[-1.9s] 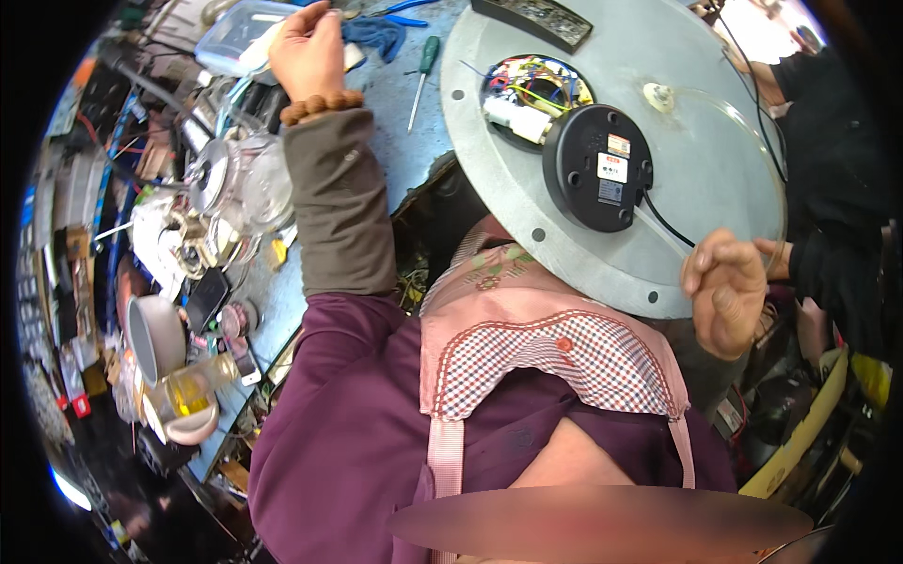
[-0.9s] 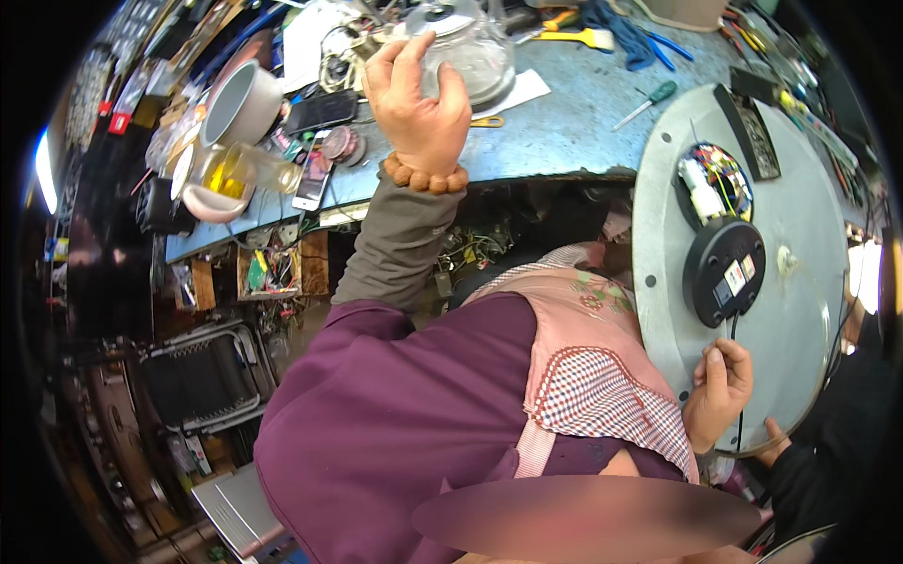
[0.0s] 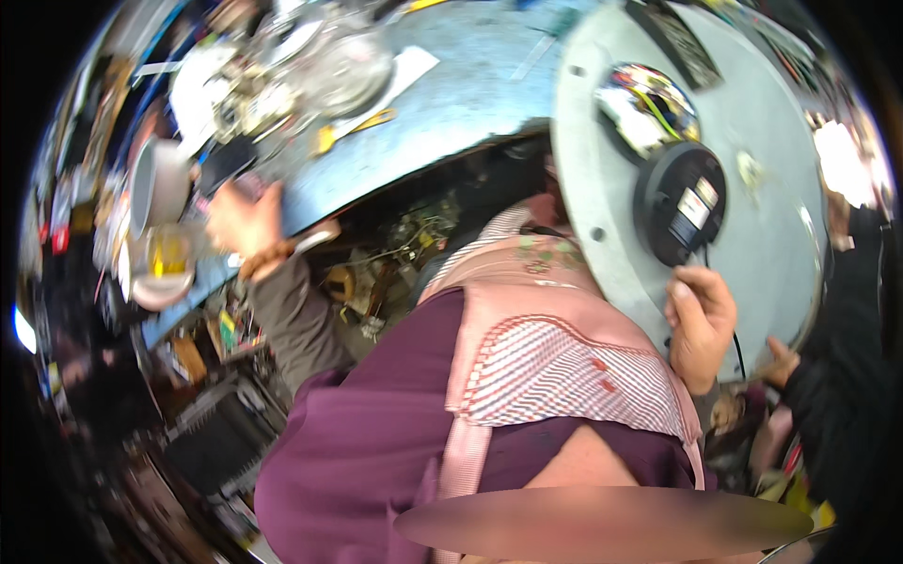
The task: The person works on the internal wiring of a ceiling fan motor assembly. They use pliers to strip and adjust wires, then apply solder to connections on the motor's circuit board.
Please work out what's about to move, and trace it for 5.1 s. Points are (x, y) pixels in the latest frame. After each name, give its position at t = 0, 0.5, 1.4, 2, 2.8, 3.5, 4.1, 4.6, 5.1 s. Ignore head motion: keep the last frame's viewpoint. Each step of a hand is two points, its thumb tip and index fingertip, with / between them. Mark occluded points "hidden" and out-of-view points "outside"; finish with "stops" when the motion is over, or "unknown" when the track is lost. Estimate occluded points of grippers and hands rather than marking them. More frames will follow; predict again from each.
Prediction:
small jar of yellow flux paste: (254, 190) (645, 45) (683, 60) (688, 37) (682, 32) outside outside (647, 7) outside
round pinkish jar lid: (248, 185) (682, 39) (711, 65) (765, 74) hidden hidden hidden hidden hidden
thin wooden applicator stick: hidden hidden hidden (691, 49) (689, 48) (723, 80) (684, 55) (665, 41) (689, 49)
left hand: (271, 188)/(234, 192) (640, 87)/outside (697, 114)/(701, 74) (694, 95)/(704, 28) (670, 56)/(707, 10) (624, 13)/outside (633, 22)/outside (639, 27)/outside (632, 22)/outside
right hand: (678, 289)/(677, 273) (719, 314)/(734, 265) (692, 43)/(709, 75) (787, 62)/(750, 54) (721, 73)/(718, 61) (738, 115)/(730, 107) (714, 80)/(712, 74) (691, 58)/(694, 57) (712, 70)/(708, 64)

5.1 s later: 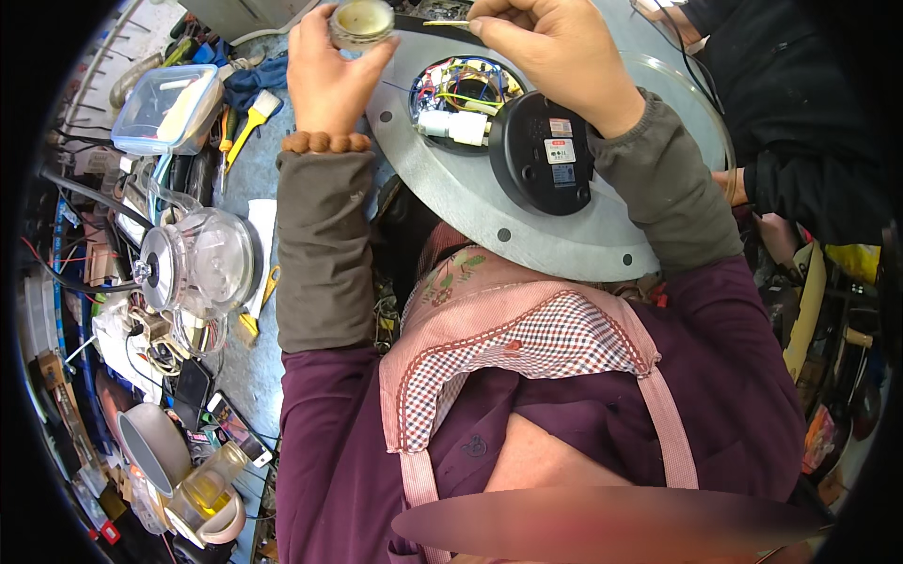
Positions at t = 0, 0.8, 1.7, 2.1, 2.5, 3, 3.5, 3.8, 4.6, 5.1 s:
small jar of yellow flux paste: (363, 24) (362, 55) stops
thin wooden applicator stick: (449, 24) (503, 53) (435, 51) (425, 54) (425, 55) (424, 56) (424, 55) (426, 52) (423, 55) (429, 45)
thin blue wire: (398, 87) (398, 87) (412, 72) stops
left hand: (392, 37)/(341, 4) (375, 105)/(373, 99) (405, 68)/(405, 71) (408, 69)/(408, 70) (408, 69)/(408, 70) (407, 69)/(409, 72) (408, 67)/(409, 70) (408, 66)/(411, 69) (406, 69)/(413, 69) (413, 72)/(415, 72)
right hand: (478, 27)/(473, 23) (528, 62)/(520, 59) (451, 47)/(450, 49) (442, 53)/(437, 53) (446, 54)/(439, 53) (446, 58)/(440, 56) (445, 56)/(439, 55) (444, 55)/(438, 55) (444, 57)/(438, 56) (449, 50)/(442, 48)

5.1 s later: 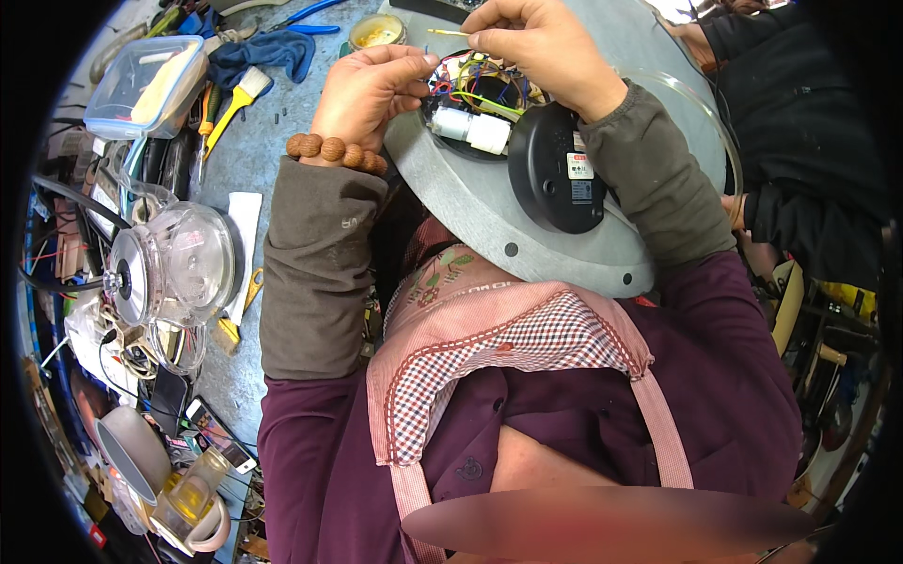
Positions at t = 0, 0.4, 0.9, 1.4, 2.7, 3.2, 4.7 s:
thin wooden applicator stick: (449, 32) (472, 32) (480, 35) (477, 35) (482, 32) (472, 36) (459, 53)
thin blue wire: (427, 54) (411, 67) hidden hidden hidden hidden hidden
thin red wire: hidden hidden (454, 92) (449, 87) (444, 80) (449, 63) (456, 63)
left hand: (429, 60)/(430, 60) (423, 80)/(410, 47) (439, 98)/(444, 87) (434, 100)/(441, 87) (420, 79)/(439, 70) (447, 70)/(443, 66) (456, 67)/(452, 62)
right hand: (473, 42)/(464, 38) (500, 42)/(493, 31) (512, 47)/(505, 36) (507, 47)/(500, 38) (510, 45)/(504, 36) (503, 49)/(494, 41) (485, 57)/(479, 52)

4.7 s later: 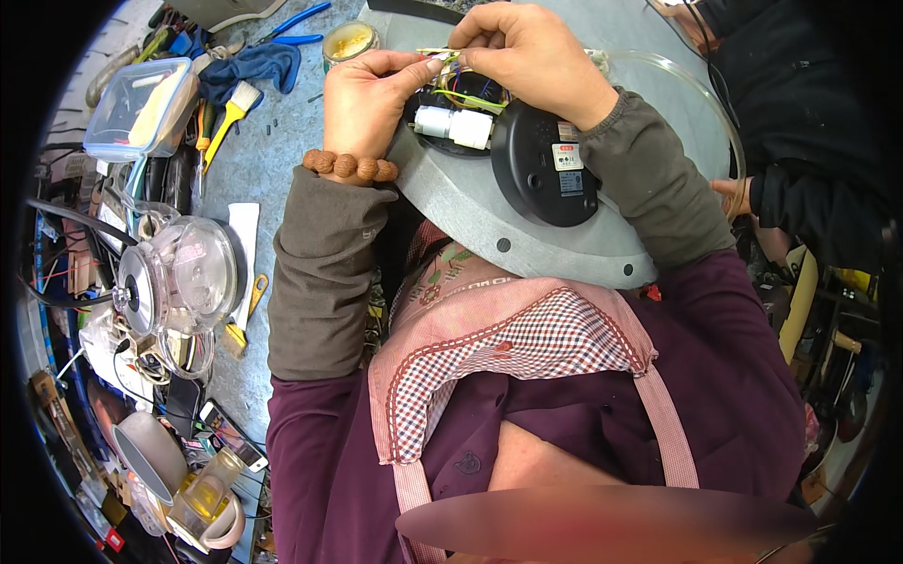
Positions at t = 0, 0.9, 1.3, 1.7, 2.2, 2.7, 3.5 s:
thin wooden applicator stick: (440, 51) (344, 31) (339, 40) stops
soldering iron with clear and yellow handle: hidden hidden hidden hidden outside (575, 3) outside
thin red wire: (437, 61) (448, 70) (450, 74) (437, 80) stops
left hand: (437, 65)/(433, 61) (449, 77)/(441, 70) (447, 79)/(440, 73) (436, 84)/(433, 74) (430, 86)/(427, 79) stops
right hand: (464, 52)/(458, 48) (348, 29)/(376, 10) outside outside outside outside outside

